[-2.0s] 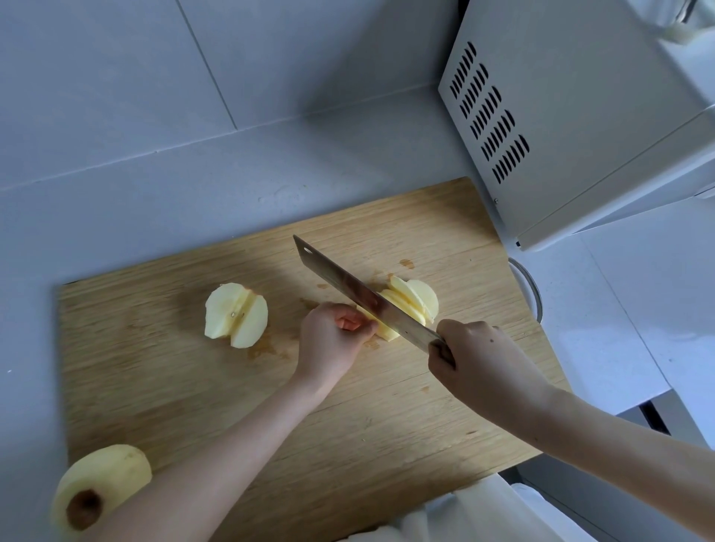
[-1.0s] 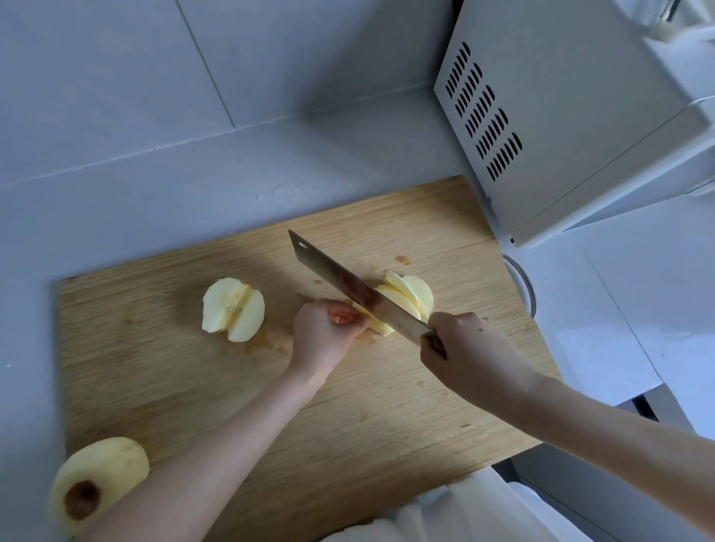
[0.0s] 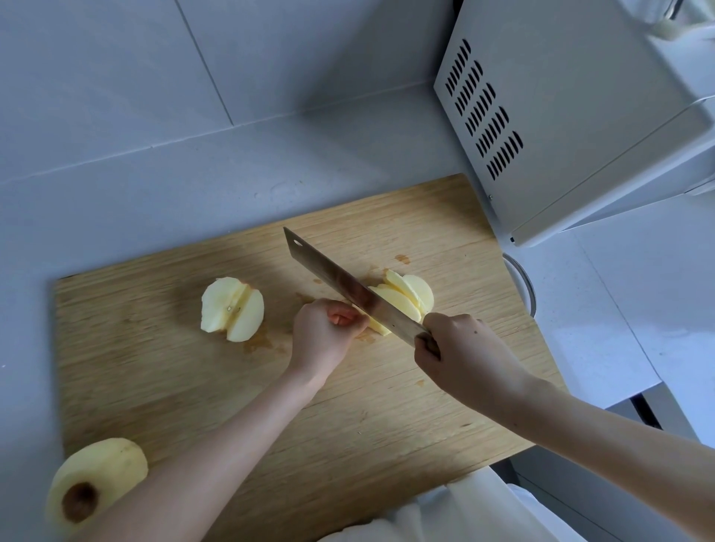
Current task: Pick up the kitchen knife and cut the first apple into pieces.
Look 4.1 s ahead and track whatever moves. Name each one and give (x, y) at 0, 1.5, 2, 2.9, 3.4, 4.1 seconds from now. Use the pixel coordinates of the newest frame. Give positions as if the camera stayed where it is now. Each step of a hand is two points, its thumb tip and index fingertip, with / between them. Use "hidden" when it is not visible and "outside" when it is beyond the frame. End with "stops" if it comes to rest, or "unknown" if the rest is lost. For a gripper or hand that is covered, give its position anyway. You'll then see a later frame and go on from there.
steel cleaver with wooden handle: (364, 296) (426, 297) (459, 309) (522, 266) (436, 272) (359, 294)
sliced peeled apple half: (400, 300) (454, 312) (478, 323) (429, 305) (413, 312) (413, 312)
peeled apple half: (232, 308) (232, 308) (232, 308) (232, 308) (259, 318) (295, 330)
left hand: (370, 317)/(365, 315) (411, 327)/(403, 326) (454, 318)/(461, 295) (403, 281)/(401, 265) (261, 274)/(242, 254) (298, 348)/(299, 312)
right hand: (416, 332)/(431, 352) (467, 355)/(486, 325) (482, 370)/(498, 353) (572, 328)/(597, 314) (488, 326)/(486, 309) (396, 323)/(407, 341)

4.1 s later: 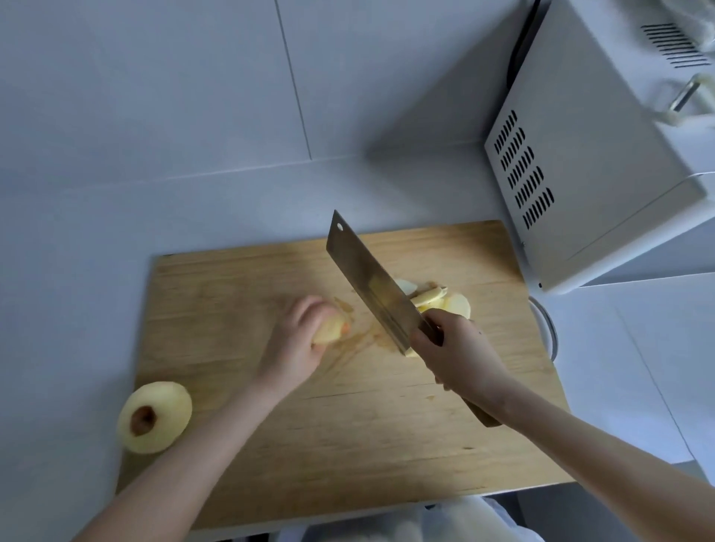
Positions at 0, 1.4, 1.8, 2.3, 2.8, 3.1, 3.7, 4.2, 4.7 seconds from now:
steel cleaver with wooden handle: (385, 300) (366, 340) (369, 344) (370, 339) (363, 342) (367, 338) (354, 334) (355, 338) (373, 330)
peeled apple half: (328, 326) (367, 375) stops
left hand: (328, 344)/(335, 310) (362, 399)/(372, 369) (365, 394)/(372, 370) (360, 397)/(372, 371) (362, 397)/(374, 371) (359, 397)/(368, 372) (361, 396)/(371, 372) (363, 392)/(369, 371) (356, 398)/(367, 373)
right hand: (413, 329)/(421, 347) (409, 379)/(419, 402) (414, 386)/(418, 404) (410, 380)/(417, 403) (407, 382)/(415, 404) (410, 379)/(417, 402) (395, 374)/(402, 398) (403, 382)/(408, 404) (408, 367)/(416, 391)

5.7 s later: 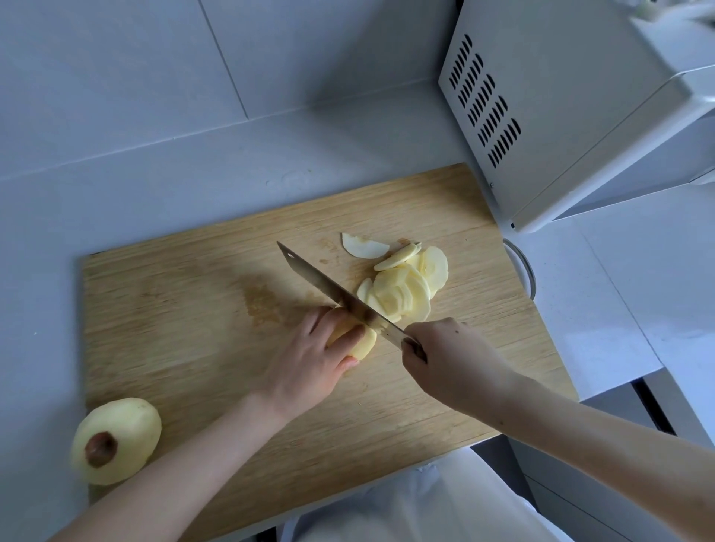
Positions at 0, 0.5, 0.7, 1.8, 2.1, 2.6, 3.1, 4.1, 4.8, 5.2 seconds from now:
steel cleaver with wooden handle: (350, 302) (351, 304) (351, 304) (337, 303) (353, 300) (340, 303) (340, 307) (334, 303) (356, 285) (350, 291)
peeled apple half: (356, 336) (356, 337) (357, 336) (357, 340) (356, 337) (357, 337) (357, 337) (355, 338) (354, 318) (353, 319)
left hand: (354, 365)/(360, 327) (351, 365)/(355, 331) (351, 366)/(355, 332) (350, 362)/(355, 332) (351, 364)/(354, 330) (348, 361)/(349, 334) (351, 364)/(350, 332) (350, 358)/(349, 331) (353, 337)/(349, 310) (352, 336)/(346, 311)
right hand: (405, 334)/(424, 360) (411, 342)/(427, 367) (410, 340)/(431, 366) (388, 333)/(404, 355) (410, 339)/(426, 365) (390, 332)/(406, 353) (401, 338)/(419, 363) (385, 332)/(402, 354) (411, 323)/(435, 349) (407, 321)/(427, 348)

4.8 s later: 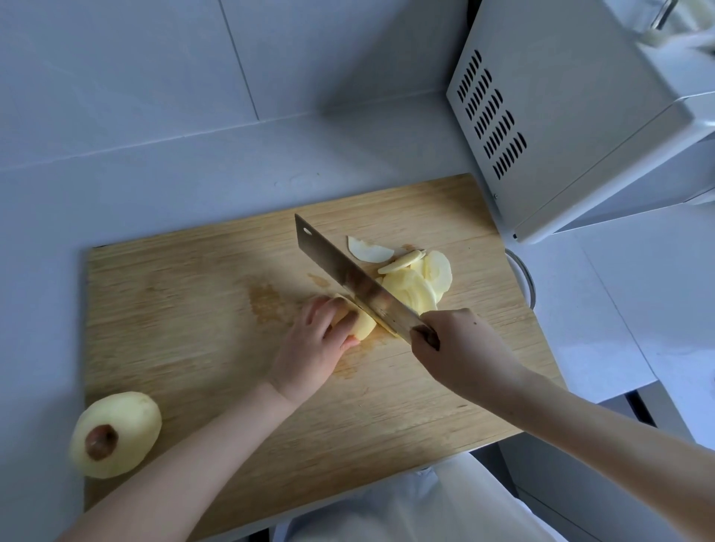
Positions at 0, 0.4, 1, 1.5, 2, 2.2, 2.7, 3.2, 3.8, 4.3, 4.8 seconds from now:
steel cleaver with wooden handle: (363, 287) (357, 293) (361, 283) (355, 295) (342, 291) (351, 292) (335, 291) (347, 297) (345, 291) (335, 297) (329, 299)
left hand: (356, 339)/(353, 313) (355, 339)/(350, 313) (354, 333)/(350, 312) (356, 337)/(350, 313) (354, 334)/(348, 312) (354, 335)/(346, 315) (354, 333)/(348, 315) (354, 335)/(344, 317) (354, 335)/(344, 315) (355, 335)/(346, 314) (340, 323)/(331, 320)
right hand: (416, 327)/(439, 353) (412, 325)/(431, 352) (411, 322)/(428, 348) (409, 326)/(428, 355) (393, 325)/(407, 348) (405, 329)/(425, 357) (387, 325)/(401, 347) (402, 331)/(420, 359) (399, 329)/(416, 355) (392, 327)/(408, 354) (383, 327)/(399, 350)

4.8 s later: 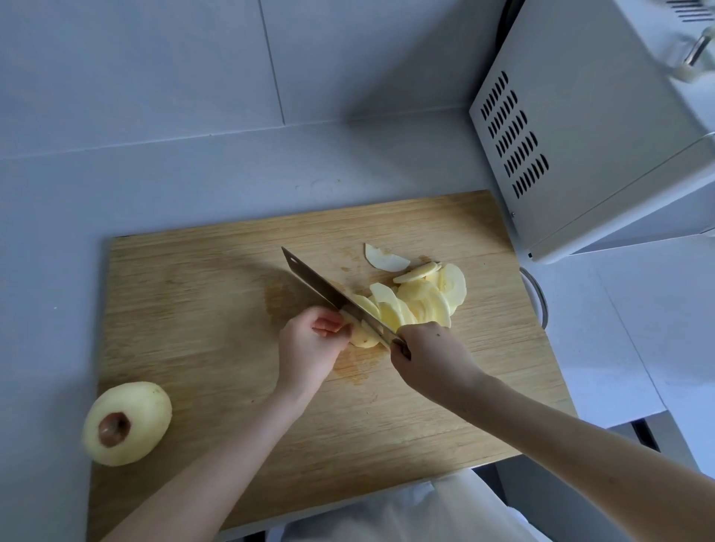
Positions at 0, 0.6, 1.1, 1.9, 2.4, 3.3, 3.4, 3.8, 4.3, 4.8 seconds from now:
steel cleaver with wooden handle: (345, 304) (360, 299) (362, 309) (361, 298) (349, 309) stops
right hand: (396, 336)/(412, 360) (412, 342)/(433, 371) (418, 349)/(438, 379) (409, 345)/(429, 374) (398, 348)/(414, 373) (410, 350)/(428, 380) (410, 351)/(427, 381) (398, 351)/(412, 376) (408, 354)/(427, 382) (405, 350)/(418, 375)

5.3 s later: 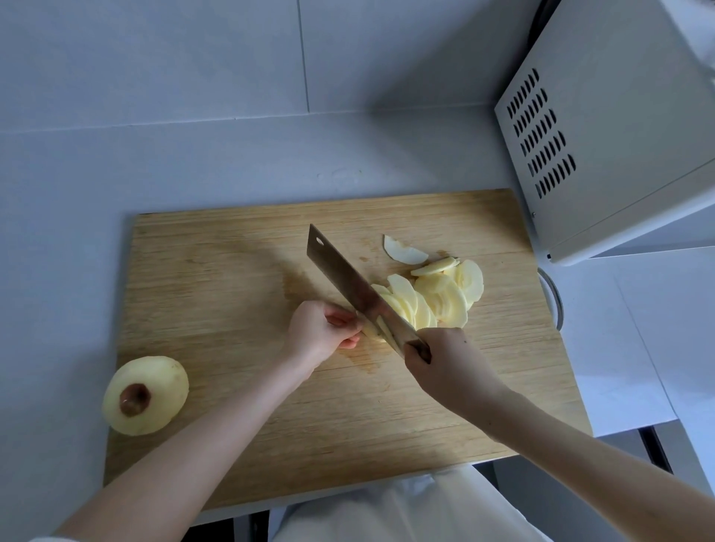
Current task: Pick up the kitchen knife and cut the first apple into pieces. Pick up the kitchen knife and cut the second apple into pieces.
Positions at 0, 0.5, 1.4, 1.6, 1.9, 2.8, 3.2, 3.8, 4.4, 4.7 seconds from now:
steel cleaver with wooden handle: (364, 296) (424, 280) (352, 333) (322, 350) (309, 374) (424, 348) (514, 331) (385, 312) (299, 313) (271, 316)
peeled apple half: (393, 307) (395, 330) (395, 330) (395, 330) (395, 330) (404, 295) (393, 317) (393, 291) stops
whole peeled cored apple: (145, 394) (145, 394) (145, 394) (145, 394) (145, 394) (145, 394) (145, 394) (157, 394) (250, 337) (272, 328)
thin apple scrap: (387, 333) (420, 310) (282, 459) outside hidden hidden hidden hidden hidden hidden
left hand: (363, 324)/(361, 324) (416, 308)/(402, 292) (282, 442)/(274, 443) outside (189, 523)/(200, 508) (422, 328)/(432, 302) (381, 305)/(388, 278) (133, 312)/(144, 339) (248, 342)/(226, 315) (271, 336)/(250, 320)
right hand: (410, 342)/(426, 369) (436, 329)/(447, 356) (376, 372)/(389, 395) (356, 391)/(366, 417) (343, 420)/(352, 453) (479, 393)/(485, 377) (585, 345)/(607, 345) (427, 338)/(431, 348) (343, 342)/(356, 362) (330, 356)/(344, 374)

